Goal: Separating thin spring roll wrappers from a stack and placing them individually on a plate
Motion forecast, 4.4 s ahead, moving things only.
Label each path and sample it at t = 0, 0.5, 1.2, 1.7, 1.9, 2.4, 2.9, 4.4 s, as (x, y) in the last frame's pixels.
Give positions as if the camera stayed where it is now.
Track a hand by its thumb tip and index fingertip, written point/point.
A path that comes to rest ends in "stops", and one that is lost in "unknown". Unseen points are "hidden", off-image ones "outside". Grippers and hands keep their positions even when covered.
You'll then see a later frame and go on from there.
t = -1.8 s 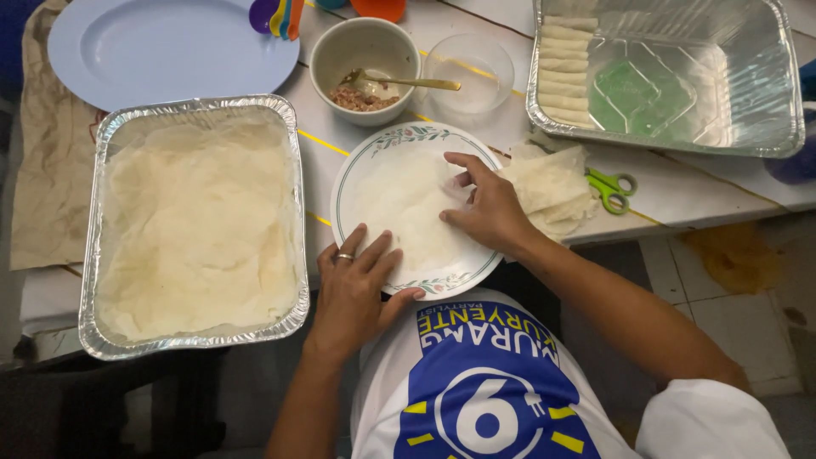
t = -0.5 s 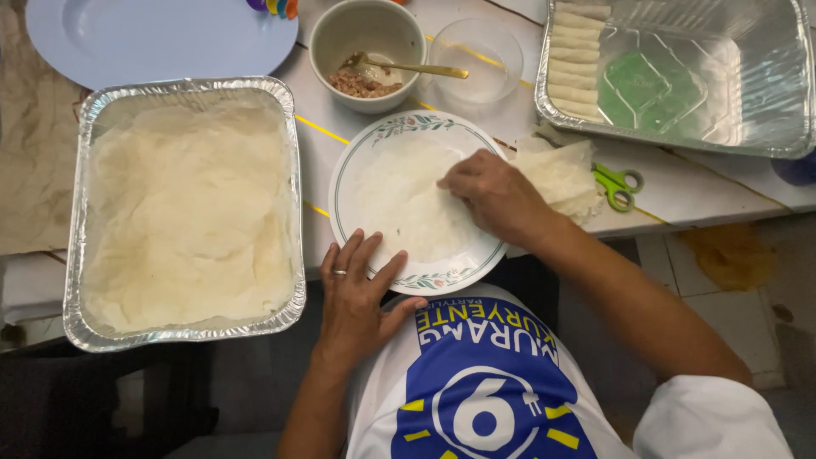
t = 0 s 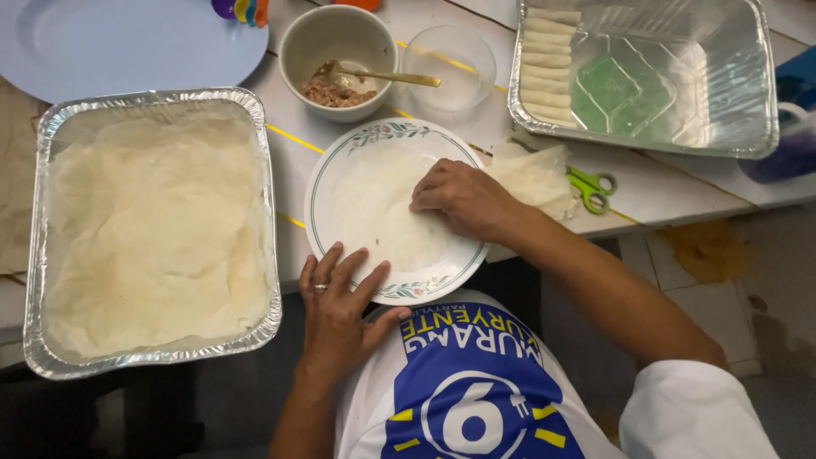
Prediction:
left hand: (410, 312)/(386, 267) (397, 299)/(396, 288) (385, 296)/(392, 294) (383, 299)/(385, 285) (395, 303)/(389, 278) (395, 298)/(391, 273) (394, 300)/(390, 275) (415, 302)/(398, 270)
right hand: (420, 208)/(415, 210) (442, 207)/(436, 204) (429, 242)/(421, 243) (489, 223)/(482, 215) (448, 227)/(438, 228) (426, 238)/(413, 231) (459, 208)/(445, 190) (519, 210)/(502, 190)

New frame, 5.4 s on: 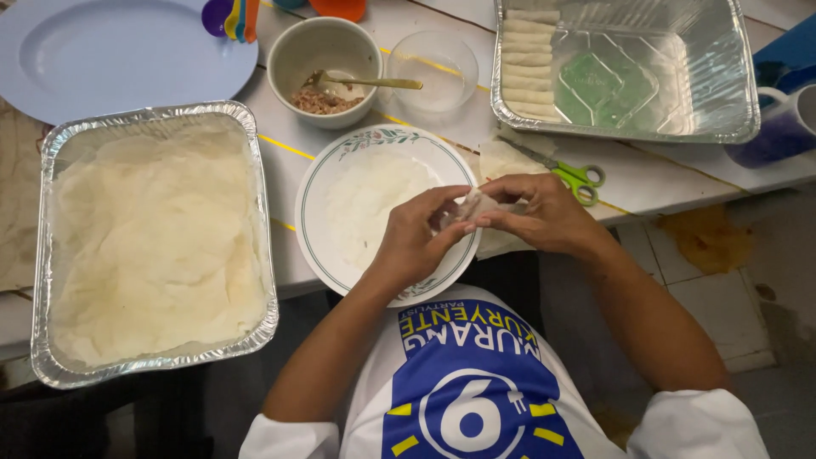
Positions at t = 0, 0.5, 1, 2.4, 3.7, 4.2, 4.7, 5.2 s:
folded translucent spring roll wrapper: (472, 208) (454, 214) (456, 206) (421, 170) (384, 182) (381, 181) (375, 187) (356, 195)
left hand: (476, 230)/(468, 190) (453, 235)/(447, 195) (437, 223)/(436, 190) (410, 222)/(382, 179) (375, 207)/(372, 207) (381, 214)/(363, 187) (380, 234)/(325, 166) (362, 225)/(355, 206)
right hand: (477, 222)/(476, 199) (459, 219)/(452, 200) (453, 214)/(449, 174) (451, 197)/(443, 175) (403, 221)/(420, 149) (392, 222)/(390, 185) (390, 214)/(390, 212) (391, 234)/(382, 203)

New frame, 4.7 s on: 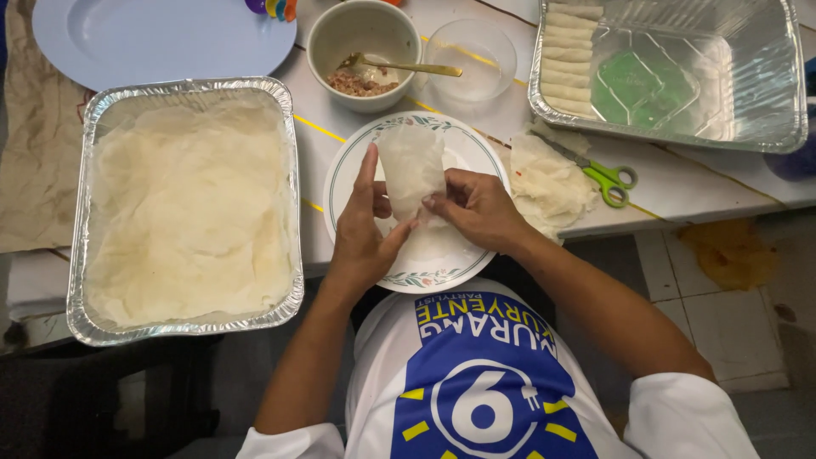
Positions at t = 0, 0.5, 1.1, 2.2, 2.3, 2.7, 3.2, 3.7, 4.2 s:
folded translucent spring roll wrapper: (412, 172) (391, 180) (398, 182) (423, 187) (418, 187) (400, 186) (381, 195) (386, 186) (426, 229)
left hand: (412, 220)/(366, 148) (394, 210)/(389, 191) (392, 200)/(394, 186) (407, 215)/(399, 200) (400, 212)/(395, 203) (384, 210)/(379, 205) (370, 208)/(364, 207) (374, 213)/(369, 211) (394, 232)/(373, 187)
right hand: (425, 200)/(425, 199) (424, 221)/(417, 189) (427, 230)/(420, 200) (415, 239)/(414, 227) (418, 242)/(419, 220) (423, 242)/(420, 230) (424, 236)/(424, 221) (433, 211)/(435, 183) (428, 214)/(438, 174)

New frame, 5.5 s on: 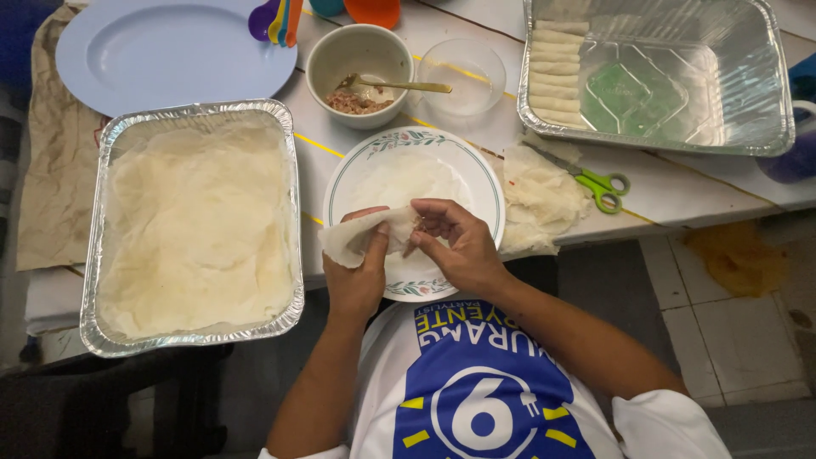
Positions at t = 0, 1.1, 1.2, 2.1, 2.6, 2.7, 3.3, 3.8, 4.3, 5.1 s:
folded translucent spring roll wrapper: (367, 233) (348, 217) (348, 216) (381, 184) (387, 183) (386, 179) (377, 175) (379, 194) (403, 208) (380, 200)
small lump of meat filling: (420, 227) (415, 218) (417, 217) (441, 213) (455, 204) (455, 202) (446, 211) (457, 201) stops
left hand: (383, 226)/(381, 211) (365, 206)/(360, 193) (366, 203)/(361, 191) (393, 170)/(387, 156) (399, 168)/(399, 158) (395, 165)/(396, 156) (389, 160)/(394, 149) (395, 183)/(390, 168) (438, 228)/(422, 196) (418, 210)/(401, 189)
right hand: (411, 239)/(413, 203) (427, 229)/(424, 195) (428, 228)/(423, 194) (442, 227)/(440, 197) (458, 209)/(456, 188) (458, 208)/(457, 187) (439, 232)/(442, 198) (443, 221)/(453, 187) (447, 223)/(459, 186) (452, 215)/(460, 186)

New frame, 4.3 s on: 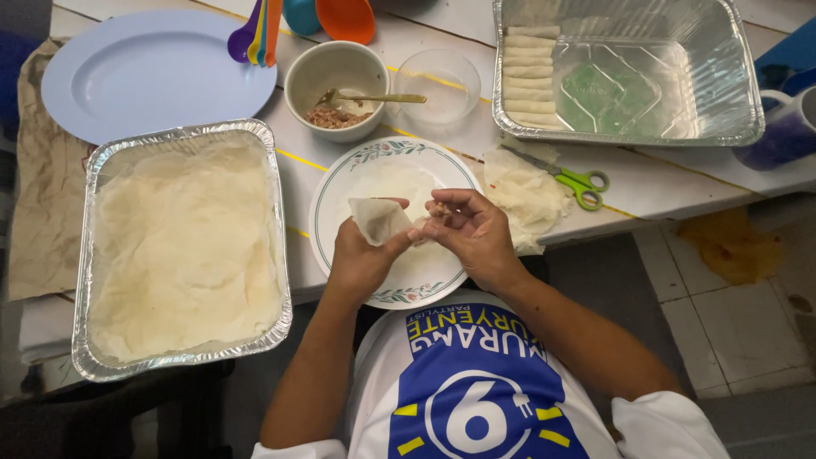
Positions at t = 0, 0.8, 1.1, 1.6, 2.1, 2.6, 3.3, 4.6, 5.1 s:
folded translucent spring roll wrapper: (380, 219) (356, 213) (354, 212) (355, 203) (444, 153) (520, 181) stops
small lump of meat filling: (437, 210) (439, 209) (442, 208) (441, 217) (524, 200) (570, 198) (496, 190) (422, 230) (408, 229)
left hand: (418, 236)/(401, 205) (397, 219)/(380, 200) (390, 213)/(373, 192) (393, 202)/(373, 180) (474, 164)/(463, 137) (545, 190)/(542, 121) (468, 181)/(488, 178) (397, 196)/(425, 188) (362, 197)/(401, 186)
right hand: (425, 231)/(436, 194) (430, 223)/(438, 193) (435, 223)/(442, 194) (429, 235)/(434, 201) (520, 212)/(527, 183) (574, 206)/(585, 177) (503, 195)/(512, 166) (469, 215)/(464, 196) (521, 186)/(518, 149)

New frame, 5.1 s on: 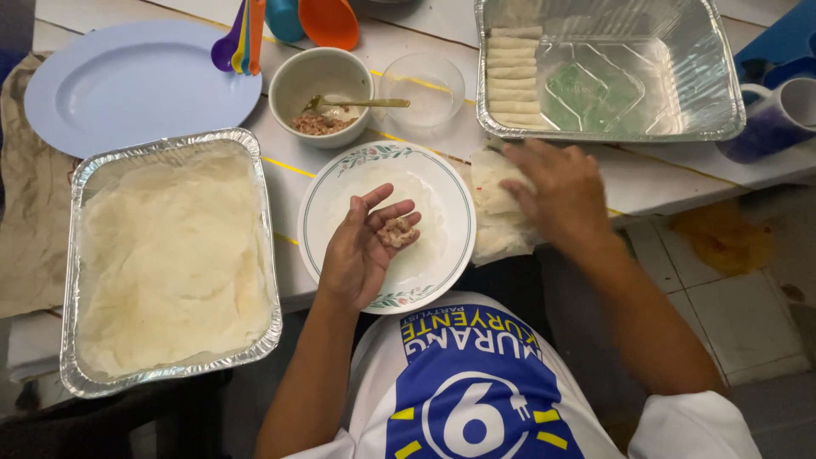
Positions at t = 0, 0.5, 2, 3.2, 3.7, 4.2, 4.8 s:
small lump of meat filling: (396, 232) (397, 242) (384, 240) (367, 247) (364, 252) (359, 254) (366, 255)
left hand: (349, 202)/(389, 189) (356, 208)/(392, 195) (371, 202)/(379, 173) (360, 255)/(361, 242) (359, 263)/(357, 242) (355, 262)/(353, 247) (362, 258)/(360, 252)
right hand: (508, 186)/(504, 149) (472, 201)/(468, 192) (386, 250)/(374, 223) (376, 256)/(374, 246) stops

